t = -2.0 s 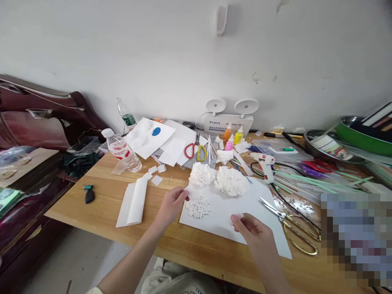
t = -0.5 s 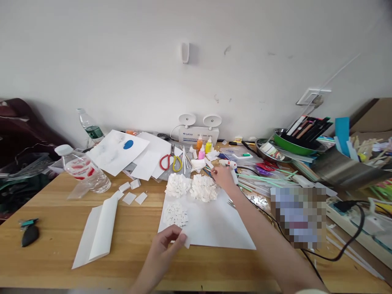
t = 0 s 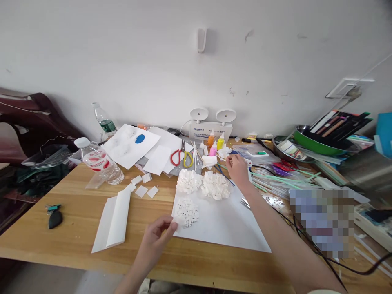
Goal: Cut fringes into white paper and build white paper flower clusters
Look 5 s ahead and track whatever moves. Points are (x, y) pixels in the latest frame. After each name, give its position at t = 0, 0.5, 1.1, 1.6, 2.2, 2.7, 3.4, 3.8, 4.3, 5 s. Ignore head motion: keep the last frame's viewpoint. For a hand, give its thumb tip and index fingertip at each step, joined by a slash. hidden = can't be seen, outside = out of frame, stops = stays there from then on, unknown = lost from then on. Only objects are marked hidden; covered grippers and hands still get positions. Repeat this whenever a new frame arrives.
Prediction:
pointed wooden stick: hidden (224, 205) (214, 210) (207, 198) (199, 196) (193, 195) (194, 194) (196, 197) (195, 202) (227, 204)
small white tissue square: (178, 226) (185, 203) (189, 192) (192, 192) (186, 190) (185, 190) (188, 191) (188, 192) (189, 192) hidden
left hand: (176, 223)/(176, 229) (183, 200)/(184, 204) (186, 192)/(187, 194) (188, 187)/(190, 188) (180, 185)/(184, 183) (181, 187)/(183, 184) (184, 190)/(188, 186) (186, 190)/(188, 185) (186, 190)/(188, 186) (169, 190)/(171, 190)
right hand: (228, 160)/(226, 160) (217, 205)/(214, 196) (209, 206)/(204, 200) (203, 196)/(197, 193) (197, 195)/(192, 192) (192, 193)/(188, 192) (194, 194)/(188, 192) (195, 196)/(189, 192) (194, 200)/(188, 196) (222, 204)/(218, 202)

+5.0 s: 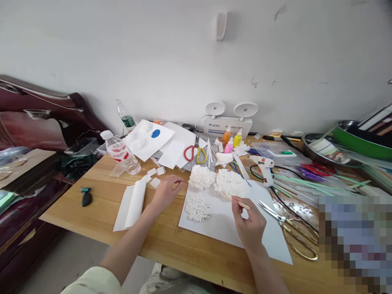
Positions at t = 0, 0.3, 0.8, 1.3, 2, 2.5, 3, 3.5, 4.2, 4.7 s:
pointed wooden stick: (241, 203) (241, 205) (240, 205) (229, 205) (237, 205) (238, 206) (236, 206) (233, 207) (236, 206) (237, 206)
small white layered tissue square: (166, 184) (166, 184) (168, 184) (197, 193) (221, 204) (221, 205) (223, 202) (220, 204) (220, 202) (219, 200)
left hand: (181, 183)/(183, 183) (164, 185)/(167, 180) (167, 186)/(166, 185) (200, 195)/(196, 197) (216, 202)/(217, 202) (218, 205)/(221, 202) (219, 204)/(222, 202) (218, 201)/(219, 205) (218, 200)/(221, 205) (212, 196)/(214, 201)
right hand: (236, 202)/(232, 200) (235, 203)/(231, 201) (234, 204)/(231, 202) (229, 201)/(220, 199) (221, 203)/(222, 206) (222, 203)/(222, 206) (220, 203)/(221, 208) (217, 206)/(218, 210) (222, 202)/(219, 205) (222, 202)/(221, 206)

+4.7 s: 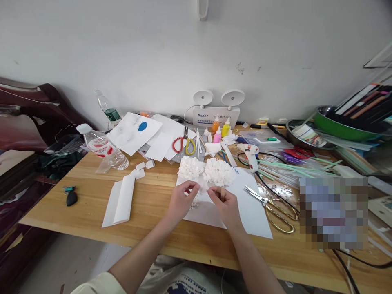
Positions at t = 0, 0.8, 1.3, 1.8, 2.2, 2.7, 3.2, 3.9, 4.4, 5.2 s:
pointed wooden stick: (222, 193) (215, 192) (161, 169) (183, 163) (205, 157) (205, 171) (190, 172) hidden hidden hidden
small white layered tissue square: (206, 189) (198, 192) (154, 176) (146, 180) stops
thin white tissue layer: (201, 186) (188, 186) (112, 176) (13, 191) (153, 178) (183, 173) (180, 172) (178, 175) hidden hidden
left hand: (199, 185)/(201, 190) (186, 183)/(188, 185) (105, 178)/(106, 179) (22, 194)/(16, 197) (154, 173)/(155, 177) (180, 170)/(182, 172) (179, 170)/(182, 170) (177, 175)/(181, 173) stops
right hand: (209, 190)/(208, 194) (199, 190)/(202, 195) (160, 175)/(161, 180) (151, 174)/(152, 172) (206, 150)/(195, 156) (196, 171)/(193, 174) (184, 171)/(183, 174) (181, 175)/(179, 176) (183, 185)/(179, 184) (184, 186)/(180, 181)

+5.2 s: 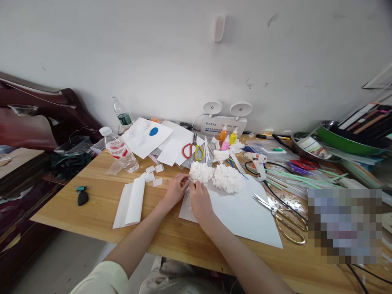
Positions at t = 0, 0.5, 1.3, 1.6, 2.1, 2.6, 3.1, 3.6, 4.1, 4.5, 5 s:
pointed wooden stick: hidden hidden (224, 201) (254, 215) (253, 221) (251, 218) (243, 216) (235, 215) (245, 213) stops
small white layered tissue square: (157, 182) (157, 182) (157, 182) (163, 183) (172, 185) (201, 195) (213, 210) (215, 214) (221, 214) (227, 212) (220, 208)
left hand: (188, 181)/(191, 178) (188, 181)/(191, 178) (187, 182)/(191, 178) (168, 185)/(168, 179) (174, 182)/(175, 178) (204, 196)/(202, 187) (215, 213)/(217, 201) (220, 217)/(221, 205) (219, 212)/(221, 212) (230, 217)/(230, 212) (220, 204)/(217, 205)
right hand: (195, 190)/(191, 185) (194, 187)/(190, 184) (219, 196)/(213, 195) (247, 211)/(242, 210) (249, 217)/(243, 216) (245, 211)/(234, 215) (217, 215)/(215, 215) (220, 217)/(217, 219) (225, 212)/(225, 217) (228, 210)/(229, 217) (227, 209)/(229, 214)

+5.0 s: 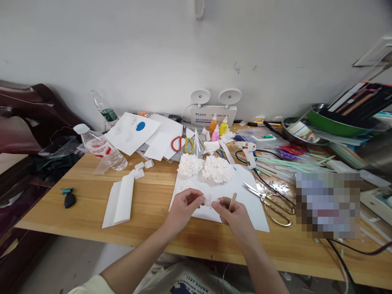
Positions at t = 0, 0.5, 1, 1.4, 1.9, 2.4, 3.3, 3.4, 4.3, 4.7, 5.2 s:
pointed wooden stick: (232, 203) (237, 203) (246, 200) (259, 169) (237, 163) (236, 165) (234, 165) (235, 165) (245, 176) (249, 172) (240, 163)
small white layered tissue square: (207, 200) (152, 177) (150, 177) (150, 177) (150, 177) (150, 177) (150, 177) (150, 177) (152, 180) (186, 171) (220, 160)
thin white tissue layer: hidden (218, 203) (223, 192) (226, 165) (223, 162) hidden hidden hidden hidden hidden hidden
left hand: (206, 197)/(204, 198) (155, 179)/(155, 175) (222, 191)/(220, 196) (223, 163)/(226, 163) (218, 161)/(220, 158) (211, 192)/(215, 190) (224, 230)/(227, 228) (224, 231)/(227, 228) (154, 181)/(153, 174) (183, 174)/(185, 169) (215, 163)/(218, 158)
right hand: (213, 201)/(216, 206) (219, 200)/(222, 204) (234, 192)/(229, 191) (265, 162)/(253, 162) (236, 159)/(233, 163) (231, 162)/(229, 166) (231, 161)/(229, 166) (233, 161)/(231, 166) (246, 171)/(241, 174) (255, 168)/(249, 170) (239, 162)/(236, 164)

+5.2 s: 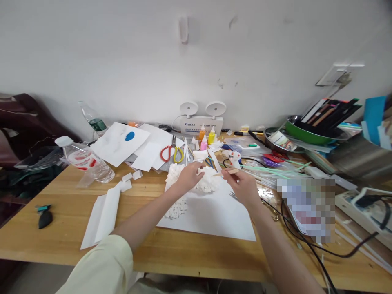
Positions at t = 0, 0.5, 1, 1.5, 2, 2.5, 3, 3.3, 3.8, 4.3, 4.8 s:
pointed wooden stick: (225, 173) (215, 174) (212, 173) (211, 171) (226, 180) (235, 211) (216, 232) (235, 225) (234, 223) stops
small white paper square: (126, 185) (126, 185) (126, 185) (126, 185) (126, 185) (126, 185) (126, 185) (126, 185) (134, 183) (142, 180) (138, 179)
left hand: (203, 173)/(206, 168) (189, 184)/(193, 180) (210, 225)/(215, 224) (212, 239)/(214, 238) (211, 244)/(216, 236) (214, 251)/(217, 237) (215, 232)/(220, 241) (152, 188)/(154, 186) (137, 177)/(138, 180) (136, 179)/(138, 179) (132, 178)/(132, 178)
right hand: (224, 172)/(222, 174) (210, 171)/(209, 175) (208, 171)/(208, 177) (208, 170)/(208, 177) (225, 176)/(223, 179) (233, 213)/(229, 206) (219, 249)/(216, 237) (236, 233)/(239, 227) (236, 228)/(237, 222) stops

